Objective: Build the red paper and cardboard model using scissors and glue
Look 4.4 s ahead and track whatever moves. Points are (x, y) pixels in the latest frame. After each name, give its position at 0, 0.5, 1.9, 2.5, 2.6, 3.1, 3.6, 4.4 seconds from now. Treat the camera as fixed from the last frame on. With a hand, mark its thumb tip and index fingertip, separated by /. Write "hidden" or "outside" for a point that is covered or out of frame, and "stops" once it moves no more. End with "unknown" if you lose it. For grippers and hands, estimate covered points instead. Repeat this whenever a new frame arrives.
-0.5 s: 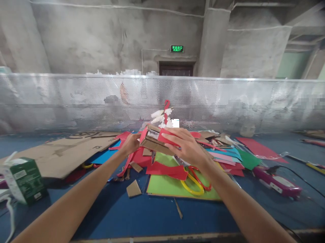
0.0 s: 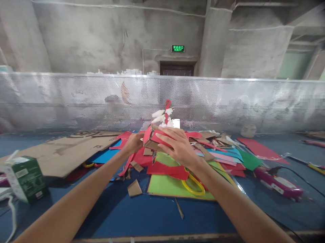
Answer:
left hand: (145, 143)/(151, 140) (146, 143)/(152, 141) (145, 141)/(148, 138) (146, 142)/(149, 138) (146, 142)/(149, 138) (145, 142)/(149, 138) (144, 142)/(147, 141) (143, 140)/(141, 142)
right hand: (160, 145)/(155, 137) (159, 146)/(153, 137) (165, 143)/(168, 127) (167, 141)/(168, 130) (168, 141)/(167, 131) (168, 140)/(167, 131) (170, 139)/(167, 131) (172, 145)/(166, 129)

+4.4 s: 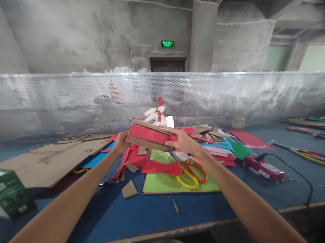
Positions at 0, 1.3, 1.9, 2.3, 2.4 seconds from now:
red paper and cardboard model: (149, 135) (145, 130) (145, 131) (144, 129) (146, 131)
right hand: (164, 143)/(157, 127) (163, 142)/(154, 132) (155, 149)/(147, 134) (173, 131)/(169, 135) (174, 129)/(170, 129)

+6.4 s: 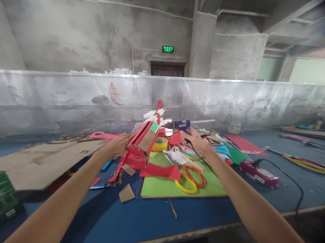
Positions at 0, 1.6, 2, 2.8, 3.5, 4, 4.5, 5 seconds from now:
blue hot glue gun: (182, 126) hidden (179, 130) (169, 141) (167, 141) (168, 141) (167, 142) (165, 142)

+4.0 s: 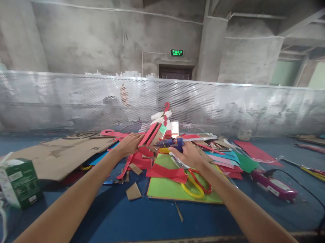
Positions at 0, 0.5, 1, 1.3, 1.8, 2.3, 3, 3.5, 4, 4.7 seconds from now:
blue hot glue gun: (176, 143) (175, 143) (173, 144) (174, 144) (178, 141) (180, 140) (189, 132) (191, 129) (192, 129) (189, 131)
right hand: (170, 147)/(177, 151) (170, 148)/(177, 154) (168, 149)/(173, 150) (168, 149)/(175, 154) (172, 147)/(178, 150) (174, 143)/(179, 149) (200, 126)/(188, 126) (200, 125)/(187, 131) (186, 131)/(185, 140) (183, 133)/(189, 144)

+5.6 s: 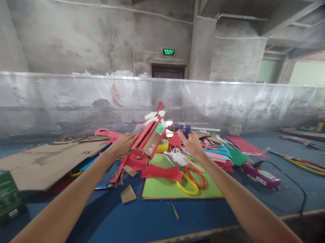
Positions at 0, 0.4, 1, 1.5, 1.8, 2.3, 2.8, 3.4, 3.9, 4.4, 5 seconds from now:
blue hot glue gun: (184, 130) (180, 133) (174, 138) (171, 141) (174, 137) (182, 131) (184, 129) stops
left hand: (139, 149)/(142, 138) (138, 148)/(142, 138) (135, 147)/(139, 140) (134, 147)/(140, 139) (135, 146)/(140, 139) (134, 149)/(140, 140) (133, 150)/(141, 141) (133, 150)/(140, 140) (134, 150)/(141, 142) (133, 150)/(141, 140) (142, 150)/(142, 139)
right hand: (178, 131)/(184, 140) (173, 136)/(180, 144) (168, 144)/(172, 149) (165, 146)/(171, 152) (169, 141)/(175, 148) (176, 134)/(181, 141) (178, 131)/(183, 139) (178, 132)/(182, 140) (178, 132)/(184, 139) (178, 133)/(182, 141) (180, 131)/(184, 138)

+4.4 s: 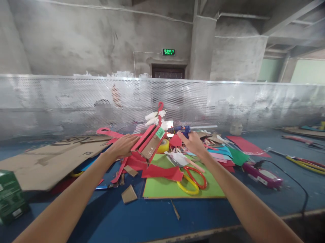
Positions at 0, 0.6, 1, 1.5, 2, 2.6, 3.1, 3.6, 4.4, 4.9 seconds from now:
blue hot glue gun: (183, 130) (185, 129) (183, 130) (184, 130) (180, 132) (184, 129) (181, 131) (180, 134) (177, 134) (175, 136)
left hand: (134, 150)/(142, 141) (142, 150)/(143, 140) (144, 147)/(144, 141) (142, 147)/(143, 140) (141, 147)/(142, 139) (141, 147)/(143, 140) (138, 146)/(143, 141) stops
right hand: (178, 133)/(183, 141) (180, 131)/(184, 138) (178, 131)/(182, 139) (178, 131)/(182, 140) (175, 134)/(181, 142) (179, 131)/(181, 136) (176, 133)/(180, 139) (175, 134)/(181, 143) (172, 135)/(180, 145) (170, 138)/(179, 147)

